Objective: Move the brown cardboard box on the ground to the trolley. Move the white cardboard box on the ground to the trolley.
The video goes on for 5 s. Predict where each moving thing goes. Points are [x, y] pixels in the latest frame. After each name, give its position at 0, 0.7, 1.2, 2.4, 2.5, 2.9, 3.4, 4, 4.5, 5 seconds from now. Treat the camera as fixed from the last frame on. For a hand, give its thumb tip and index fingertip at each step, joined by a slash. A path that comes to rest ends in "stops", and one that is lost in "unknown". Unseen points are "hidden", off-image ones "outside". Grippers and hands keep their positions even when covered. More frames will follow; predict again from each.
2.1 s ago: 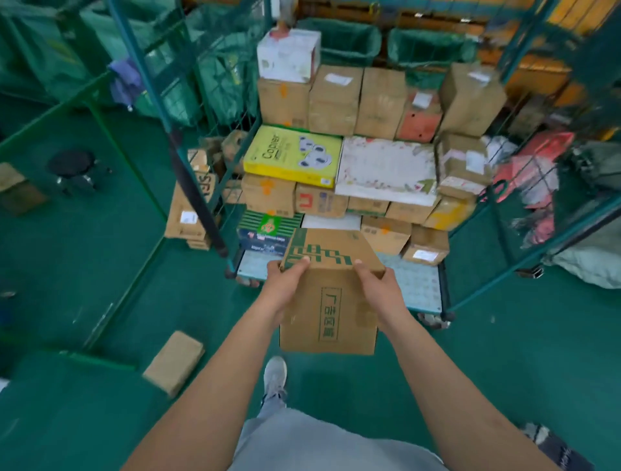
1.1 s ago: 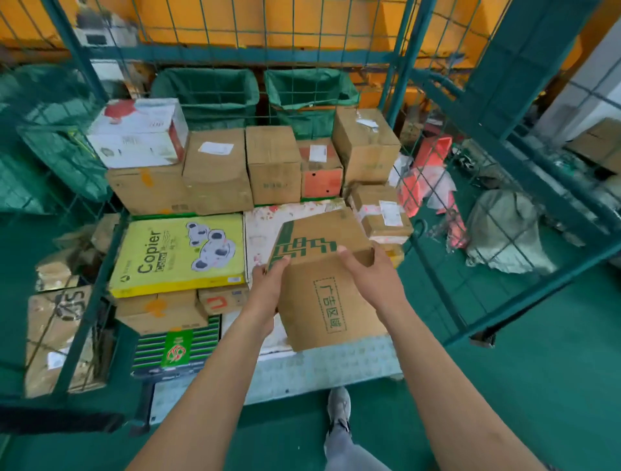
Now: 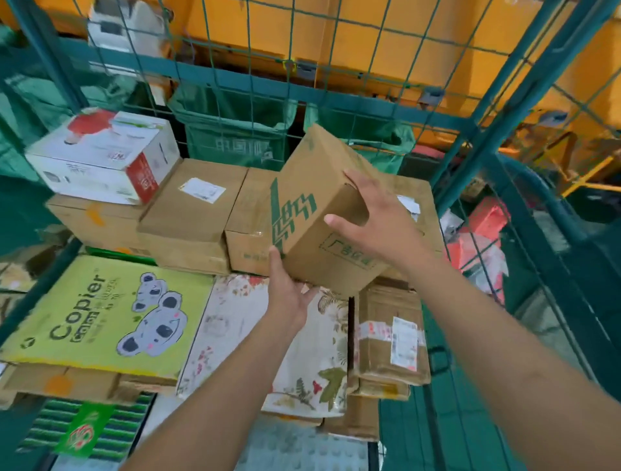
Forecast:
brown cardboard box with green pattern and lettering: [332, 212] [351, 189] [351, 189] [343, 195] [345, 196] [344, 200] [344, 200] hidden hidden hidden
left hand: [275, 246]/[291, 248] [298, 235]/[311, 242] [298, 244]/[314, 250] [322, 192]/[330, 215] [321, 194]/[325, 218] [316, 243]/[316, 254] [180, 450]/[176, 446] outside unknown
right hand: [327, 213]/[347, 169] [322, 201]/[318, 172] [316, 208]/[315, 180] [326, 219]/[337, 187] [330, 221]/[338, 187] [319, 272]/[327, 245] [208, 462]/[216, 436] outside unknown

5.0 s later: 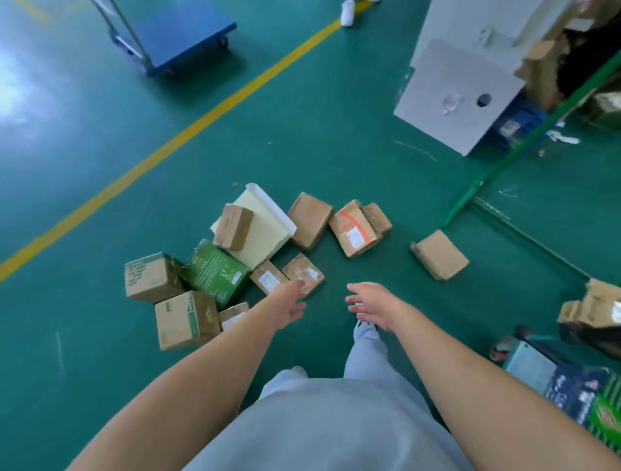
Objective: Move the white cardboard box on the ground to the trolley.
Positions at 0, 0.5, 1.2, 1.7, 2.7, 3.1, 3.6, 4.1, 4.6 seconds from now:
flat off-white cardboard box: [256, 227] [256, 227] [256, 227] [256, 227] [257, 219] [269, 204] [260, 233] [319, 341] outside
left hand: [302, 285]/[299, 288] [314, 219]/[313, 225] [280, 237]/[281, 244] [275, 248]/[276, 254] [272, 240]/[277, 247] [267, 237]/[271, 248] [257, 296]/[268, 300] [357, 401]/[360, 387] outside
right hand: [348, 287]/[349, 291] [354, 217]/[353, 224] [314, 222]/[315, 226] [289, 227]/[299, 223] [273, 231]/[281, 226] [280, 207]/[287, 207] [284, 197]/[285, 203] [278, 272]/[281, 280] outside

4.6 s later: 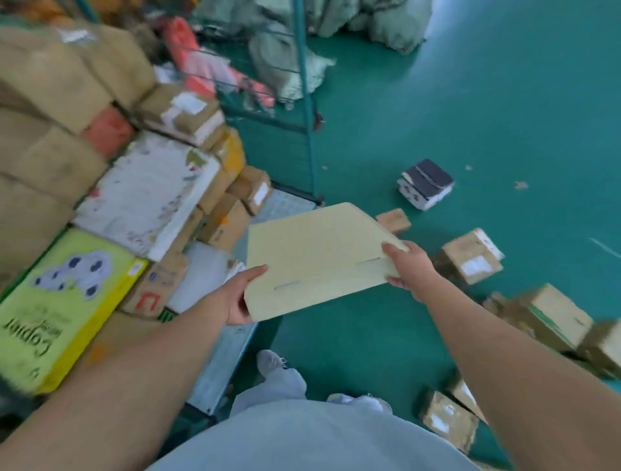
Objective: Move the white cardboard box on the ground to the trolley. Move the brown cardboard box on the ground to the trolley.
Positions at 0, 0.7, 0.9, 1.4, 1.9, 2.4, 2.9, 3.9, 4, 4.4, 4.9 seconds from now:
flat off-white cardboard box: [318, 258] [90, 217] [79, 213] [108, 151] [108, 140] [120, 138] [124, 142] [145, 151] [145, 151] [145, 151] hidden
left hand: [271, 271]/[277, 284] [71, 257]/[112, 266] [67, 257]/[105, 267] [107, 216]/[131, 227] [138, 198]/[152, 201] [163, 167]/[179, 173] [165, 174]/[179, 176] [186, 290]/[194, 289] [213, 323]/[218, 320] [351, 460]/[348, 449] outside
right hand: [385, 241]/[392, 243] [175, 163]/[183, 162] [155, 150]/[163, 147] [150, 114]/[154, 117] [127, 119]/[131, 108] [164, 136]/[154, 126] [181, 144]/[163, 139] [198, 262]/[193, 265] [221, 286]/[219, 284] [316, 419]/[300, 423] outside

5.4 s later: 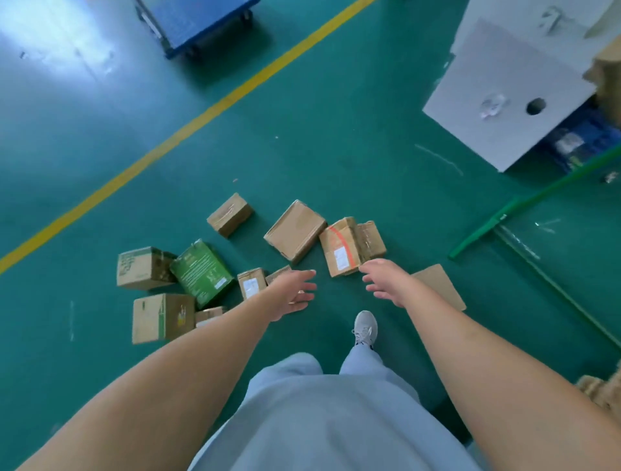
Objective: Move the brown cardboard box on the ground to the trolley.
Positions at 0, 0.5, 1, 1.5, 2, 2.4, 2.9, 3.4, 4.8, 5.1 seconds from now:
flat plain brown cardboard box: [295, 231] [295, 231] [295, 231] [295, 231] [293, 230] [296, 232] [299, 230] [271, 243] outside outside
left hand: [315, 273]/[312, 281] [244, 269]/[250, 276] [194, 260]/[202, 265] [247, 244]/[252, 248] [281, 247]/[278, 254] [282, 249]/[282, 254] [285, 249]/[285, 254] [245, 258]/[245, 267] outside outside
right hand: [361, 269]/[362, 269] [285, 241]/[289, 245] [234, 229]/[239, 234] [287, 220]/[291, 225] [311, 221]/[314, 217] [308, 225]/[316, 218] [311, 225]/[320, 217] [276, 220]/[285, 214] outside outside

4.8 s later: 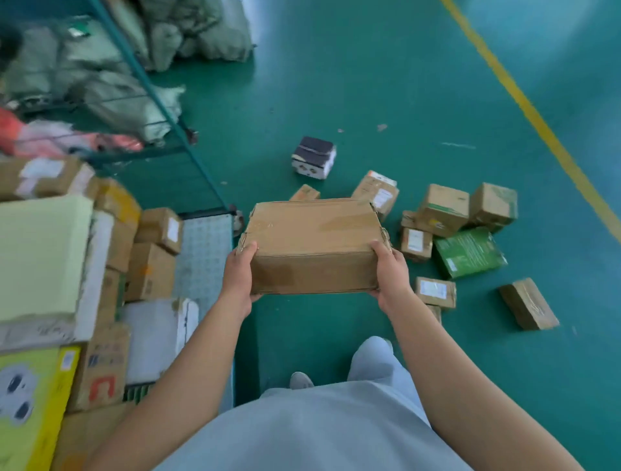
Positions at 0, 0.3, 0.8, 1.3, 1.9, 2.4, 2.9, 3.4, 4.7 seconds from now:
flat plain brown cardboard box: [313, 246] [212, 259] [117, 256] [80, 287] outside outside outside outside outside
left hand: [253, 244]/[252, 249] [151, 288]/[153, 293] [66, 311]/[66, 329] [39, 360]/[41, 380] outside outside outside outside outside
right hand: [373, 241]/[379, 248] [264, 229]/[276, 230] [160, 206]/[173, 209] [109, 230]/[127, 234] outside/[10, 324] outside outside outside outside

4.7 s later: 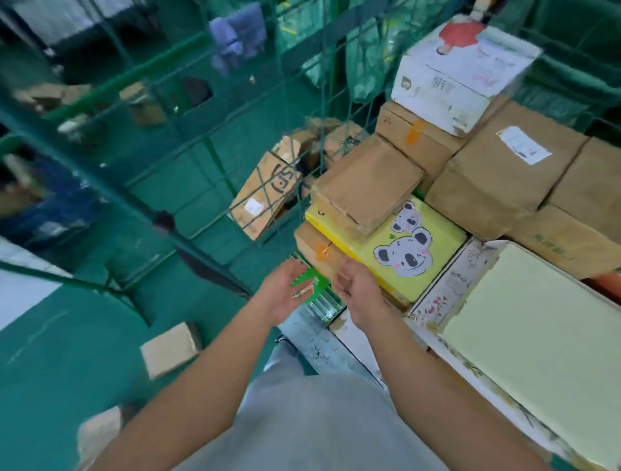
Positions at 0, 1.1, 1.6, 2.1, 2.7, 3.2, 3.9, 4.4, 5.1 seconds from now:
left hand: [300, 264]/[305, 264] outside outside outside outside outside outside outside outside
right hand: [341, 266]/[337, 263] [76, 445]/[74, 448] outside outside outside outside outside outside outside

